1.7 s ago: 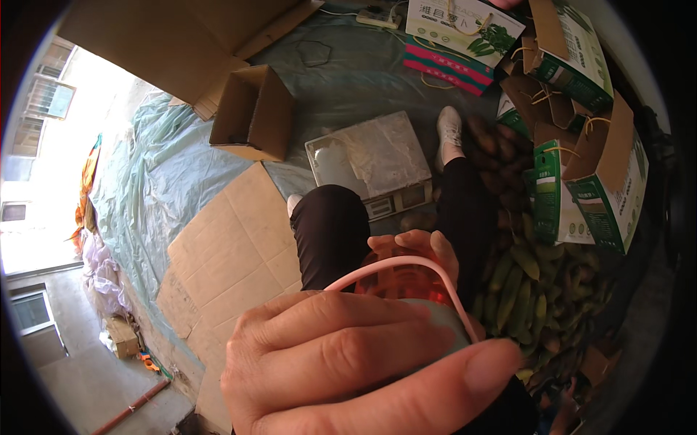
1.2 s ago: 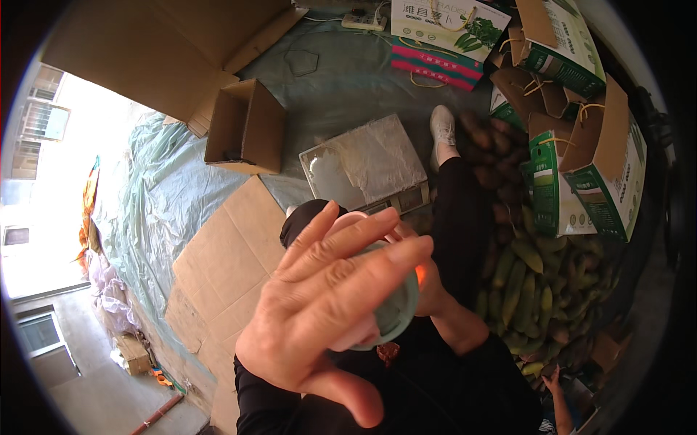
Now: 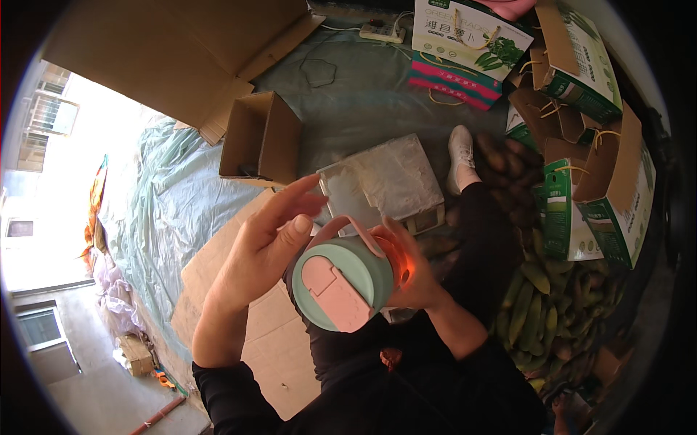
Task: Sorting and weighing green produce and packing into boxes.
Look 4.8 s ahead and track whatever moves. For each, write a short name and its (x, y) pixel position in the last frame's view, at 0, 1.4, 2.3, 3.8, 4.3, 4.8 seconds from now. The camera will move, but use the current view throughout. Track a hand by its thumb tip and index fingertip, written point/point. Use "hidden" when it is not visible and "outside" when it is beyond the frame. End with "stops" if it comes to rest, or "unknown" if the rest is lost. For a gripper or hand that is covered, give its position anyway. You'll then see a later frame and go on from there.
orange drink bottle with green and pink lid: (357, 276) (227, 141) (262, 119) hidden hidden hidden
green and white carton with yellow handles: (614, 190) (614, 190) (614, 190) (631, 202) (628, 196) (643, 213)
left hand: (311, 216)/(312, 179) (206, 109)/(209, 100) (264, 113)/(264, 112) (418, 259)/(430, 243) (406, 265)/(415, 249) (413, 264)/(424, 248)
right hand: (370, 308)/(385, 218) (326, 214)/(335, 158) (407, 220)/(410, 184) (592, 204)/(595, 185) (596, 200)/(598, 198) (651, 231)/(650, 228)

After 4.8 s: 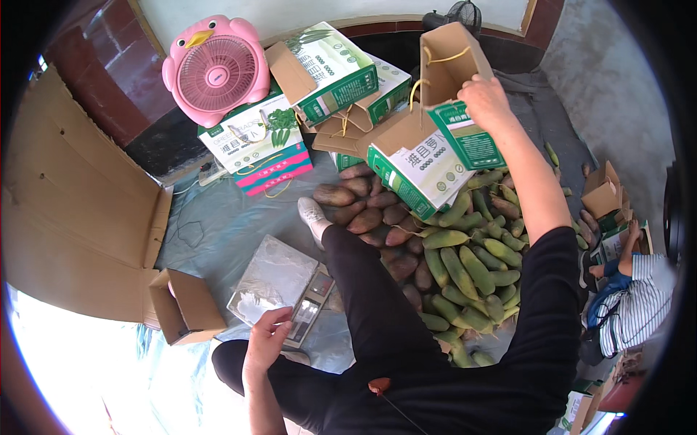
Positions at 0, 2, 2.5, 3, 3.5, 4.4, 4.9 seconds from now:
green and white carton with yellow handles: (463, 100) (240, 287) (256, 277) (262, 276) (261, 275) (253, 282) (260, 277)
green radish: (477, 270) (477, 270) (477, 270) (472, 264) (478, 269) (241, 264) (257, 285)
left hand: (290, 324)/(289, 309) (240, 314)/(233, 309) (252, 319)/(243, 300) (246, 317)/(242, 311) (253, 316)/(249, 309) (257, 319)/(253, 313) (257, 320)/(254, 314)
right hand: (469, 104)/(468, 102) (396, 239)/(394, 231) (426, 293)/(425, 286) (478, 276)/(489, 262) (483, 279)/(490, 273) (266, 268)/(256, 247) (262, 280)/(256, 269)

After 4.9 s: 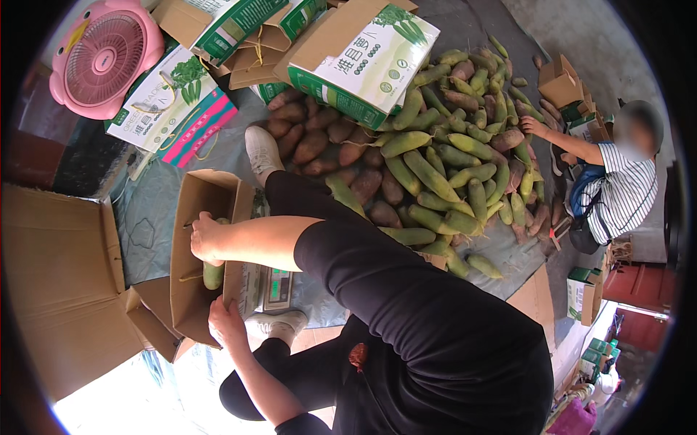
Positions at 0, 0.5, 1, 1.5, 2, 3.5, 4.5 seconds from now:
green radish: (213, 266) (221, 250) (222, 224) (221, 225) hidden (226, 230) hidden
green radish: (405, 142) (405, 142) (405, 142) (405, 142) (405, 142) (397, 159) (223, 221)
right hand: (220, 255)/(210, 246) (218, 258)/(210, 248) (219, 255)/(212, 243) (218, 252)/(215, 243) (212, 260)/(199, 251) (411, 170)/(414, 159) (208, 284)/(198, 267)

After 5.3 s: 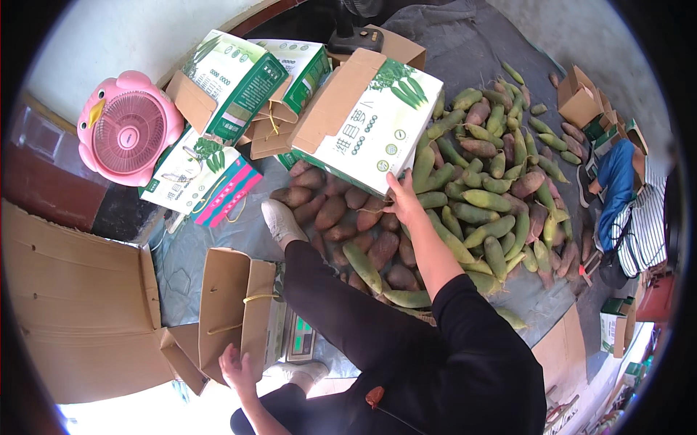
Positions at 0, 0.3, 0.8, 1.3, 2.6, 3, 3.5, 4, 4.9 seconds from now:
green and white carton with yellow handles: (368, 122) (369, 122) (374, 127) (393, 135) (171, 273) (189, 273) stops
green and white carton with yellow handles: hidden hidden hidden (273, 143) (273, 143) (292, 132) (340, 115) (373, 137) (403, 242)
left hand: (246, 357)/(233, 346) (227, 328)/(209, 310) (285, 177)/(265, 157) (350, 199)/(350, 186) (161, 307)/(161, 302) (179, 317)/(175, 313) (191, 353)/(180, 342) (189, 348)/(179, 335) (409, 282)/(402, 273)
right hand: (388, 173)/(408, 171) (388, 173)/(407, 166) (413, 182)/(419, 167) (461, 226)/(442, 200) (389, 207)/(390, 204) (343, 163)/(338, 154) (353, 141)/(355, 138) (430, 140)/(432, 132) (433, 281)/(432, 277)

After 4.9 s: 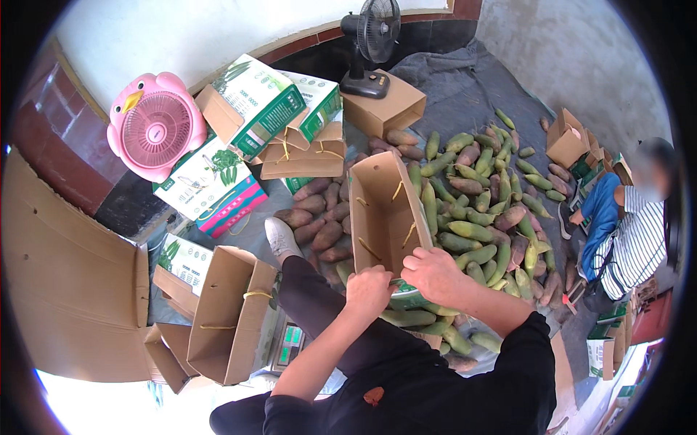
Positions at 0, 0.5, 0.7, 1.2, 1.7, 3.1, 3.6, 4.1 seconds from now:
green and white carton with yellow handles: (390, 223) (227, 214) (140, 244) (136, 283) (160, 270) (176, 280) stops
long green radish: (399, 255) (399, 255) (399, 255) (399, 255) (399, 255) (424, 257) (287, 249) (215, 336)
left hand: (394, 289)/(388, 281) (303, 305)/(303, 298) (205, 333)/(199, 332) (136, 321)/(133, 321) (154, 305)/(151, 302) (247, 360)/(239, 348) stops
right hand: (415, 284)/(415, 280) (318, 326)/(315, 312) (215, 370)/(194, 362) (345, 254)/(334, 246) (368, 285)/(363, 280) (442, 273)/(446, 259) (333, 254)/(317, 226) (213, 330)/(209, 325)

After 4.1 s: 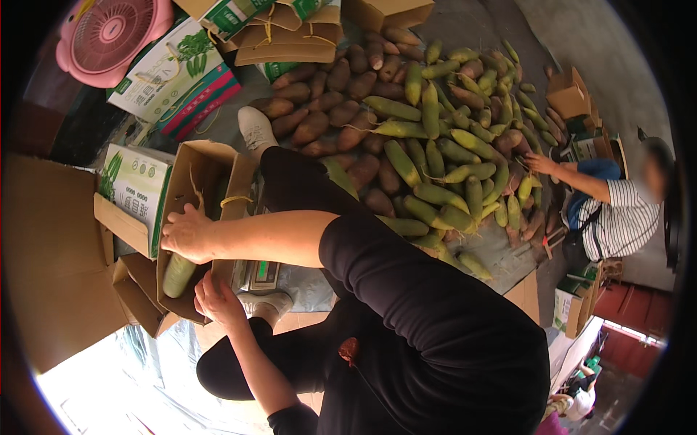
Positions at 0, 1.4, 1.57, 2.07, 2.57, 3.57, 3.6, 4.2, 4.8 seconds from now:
green and white carton with yellow handles: (205, 228) (202, 226) (199, 231) (196, 234) (198, 239) (206, 232) (204, 231) (196, 229) (192, 239)
curved green radish: (468, 172) (474, 171) (474, 169) (427, 120) (182, 206) hidden hidden (203, 243) (203, 243)
green radish: (430, 109) (430, 109) (430, 109) (430, 109) (430, 109) (428, 111) (426, 107) (425, 114) (239, 139)
left hand: (221, 281)/(209, 270) (220, 283)/(208, 274) (220, 284)/(209, 275) (221, 280)/(209, 272) (219, 280)/(206, 272) (210, 287)/(200, 283) (210, 287)/(200, 282) (221, 287)/(212, 279) (224, 282)/(213, 275)
right hand: (180, 255)/(175, 250) (444, 182)/(446, 178) (452, 166)/(455, 165) (462, 94)/(452, 93) (182, 160)/(182, 162) (423, 134)/(440, 127) (422, 132)/(439, 125) (434, 124)/(431, 128) (281, 90)/(265, 105)

